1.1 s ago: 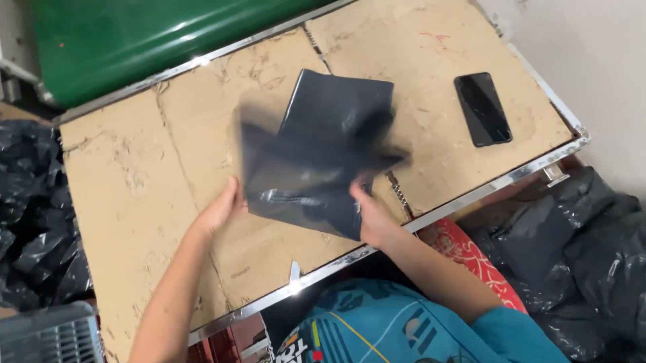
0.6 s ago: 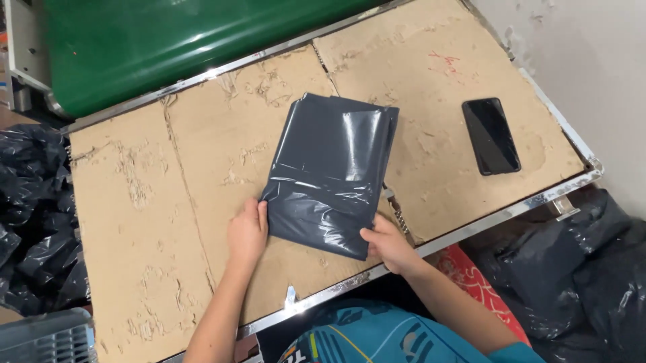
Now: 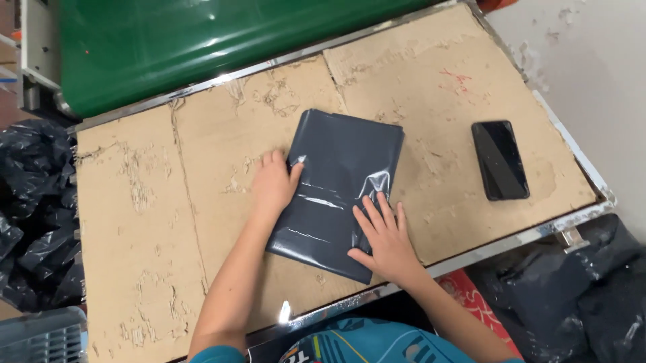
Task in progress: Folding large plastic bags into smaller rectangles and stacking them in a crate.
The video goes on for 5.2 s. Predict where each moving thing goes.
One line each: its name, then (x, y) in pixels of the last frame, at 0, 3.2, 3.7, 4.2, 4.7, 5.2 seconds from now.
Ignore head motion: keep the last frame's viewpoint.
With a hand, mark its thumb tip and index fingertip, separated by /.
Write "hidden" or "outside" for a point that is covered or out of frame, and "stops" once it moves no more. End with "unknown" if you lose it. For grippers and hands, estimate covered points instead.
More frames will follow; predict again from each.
black plastic bag: (338, 192) outside stops
left hand: (301, 163)/(283, 154) outside (153, 268)/(128, 241) (256, 193)/(242, 177) (255, 188)/(244, 169) (257, 187)/(249, 171)

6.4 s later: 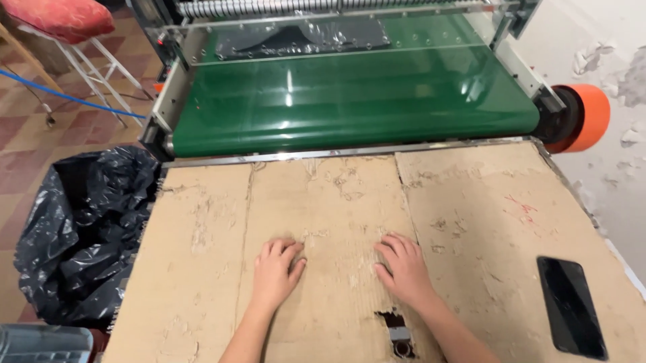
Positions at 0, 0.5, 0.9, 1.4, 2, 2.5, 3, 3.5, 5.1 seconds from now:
black plastic bag: (301, 36) (301, 36) (301, 36) (301, 36) (302, 151) (325, 304) (317, 341) (322, 338) (309, 309)
left hand: (304, 262)/(301, 248) (303, 264)/(302, 252) (306, 223)/(306, 222) (290, 145)/(301, 149) (270, 178)/(276, 181) outside outside outside (9, 358)/(98, 302)
right hand: (376, 264)/(375, 246) (377, 266)/(376, 247) (377, 264)/(377, 246) (377, 263)/(376, 245) (457, 232)/(419, 219) outside/(481, 350) outside outside (575, 313)/(572, 293)

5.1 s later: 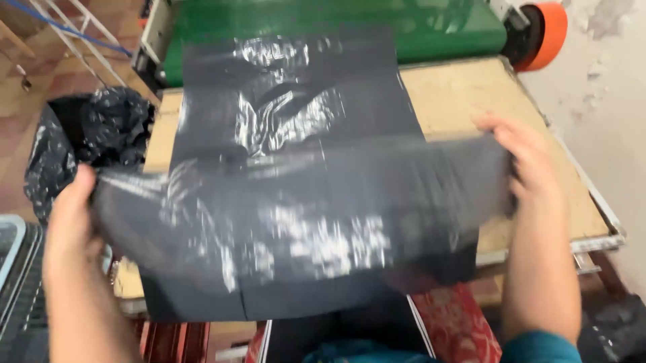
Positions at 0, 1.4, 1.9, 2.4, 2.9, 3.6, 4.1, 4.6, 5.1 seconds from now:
black plastic bag: (301, 187) (301, 167) (305, 170) (302, 153) (299, 149) (313, 188) (318, 191) (317, 195) (299, 170)
left hand: (63, 186)/(123, 167) (164, 273)/(147, 293) (287, 185)/(282, 161) (298, 134)/(291, 114) (299, 131)/(291, 111) (210, 152)/(207, 138) (219, 122)/(206, 111) (207, 131)/(204, 127) (145, 149)/(151, 149)
right hand: (509, 154)/(509, 142) (465, 239)/(474, 223) (337, 193)/(336, 172) (380, 78)/(402, 69) (383, 71)/(397, 59) (414, 120)/(411, 122) (382, 107)/(382, 97) (389, 111)/(387, 101) (435, 116)/(430, 113)

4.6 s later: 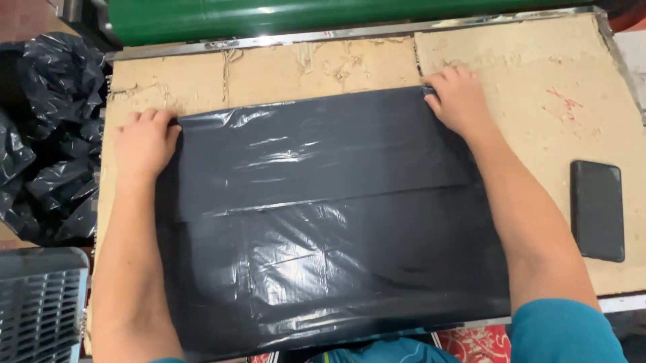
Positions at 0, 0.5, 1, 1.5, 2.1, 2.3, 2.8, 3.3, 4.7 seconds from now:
black plastic bag: (328, 217) (308, 237) (307, 237) (317, 234) (325, 239) (333, 275) (385, 232) (389, 244) outside
left hand: (177, 127)/(173, 119) (72, 206)/(83, 206) (188, 331)/(173, 311) (288, 230)/(259, 194) (237, 337)/(231, 332) outside (294, 242)/(286, 252) (333, 223)/(308, 231) outside
right hand: (426, 97)/(426, 82) (512, 143)/(507, 138) (475, 269)/(471, 252) (355, 195)/(372, 162) (278, 328)/(273, 293) outside/(286, 358) (389, 315)/(383, 288) (433, 299)/(421, 280) (369, 244)/(364, 240)

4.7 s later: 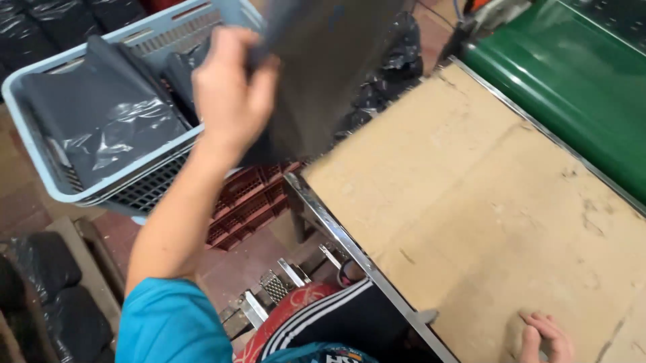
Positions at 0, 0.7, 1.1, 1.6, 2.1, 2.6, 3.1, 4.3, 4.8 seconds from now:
black plastic bag: (318, 71) (227, 81) (225, 83) (212, 65) (220, 70) (220, 70) hidden hidden hidden
left hand: (277, 64)/(264, 49) (190, 105)/(181, 91) (160, 84)/(166, 104) (260, 100)/(247, 59) (256, 53)/(243, 28) (475, 237)/(485, 231) (512, 244)/(509, 242) (506, 241)/(503, 237) (504, 241)/(503, 237)

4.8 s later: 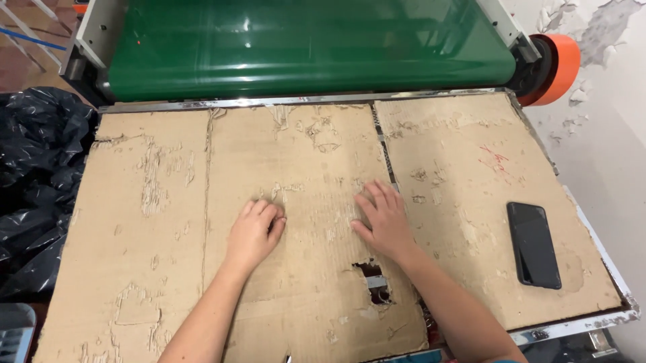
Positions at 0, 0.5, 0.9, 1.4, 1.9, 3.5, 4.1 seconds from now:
black plastic bag: outside outside outside outside outside (288, 245) (293, 165)
left hand: (282, 223)/(279, 221) (282, 224)/(279, 221) (283, 224)/(280, 221) (283, 215)/(279, 213) (276, 94)/(274, 104) unknown
right hand: (350, 221)/(354, 196) (340, 241)/(344, 200) (341, 240)/(344, 200) (339, 238)/(345, 200) (341, 236)/(346, 200) outside (446, 251)/(457, 225)

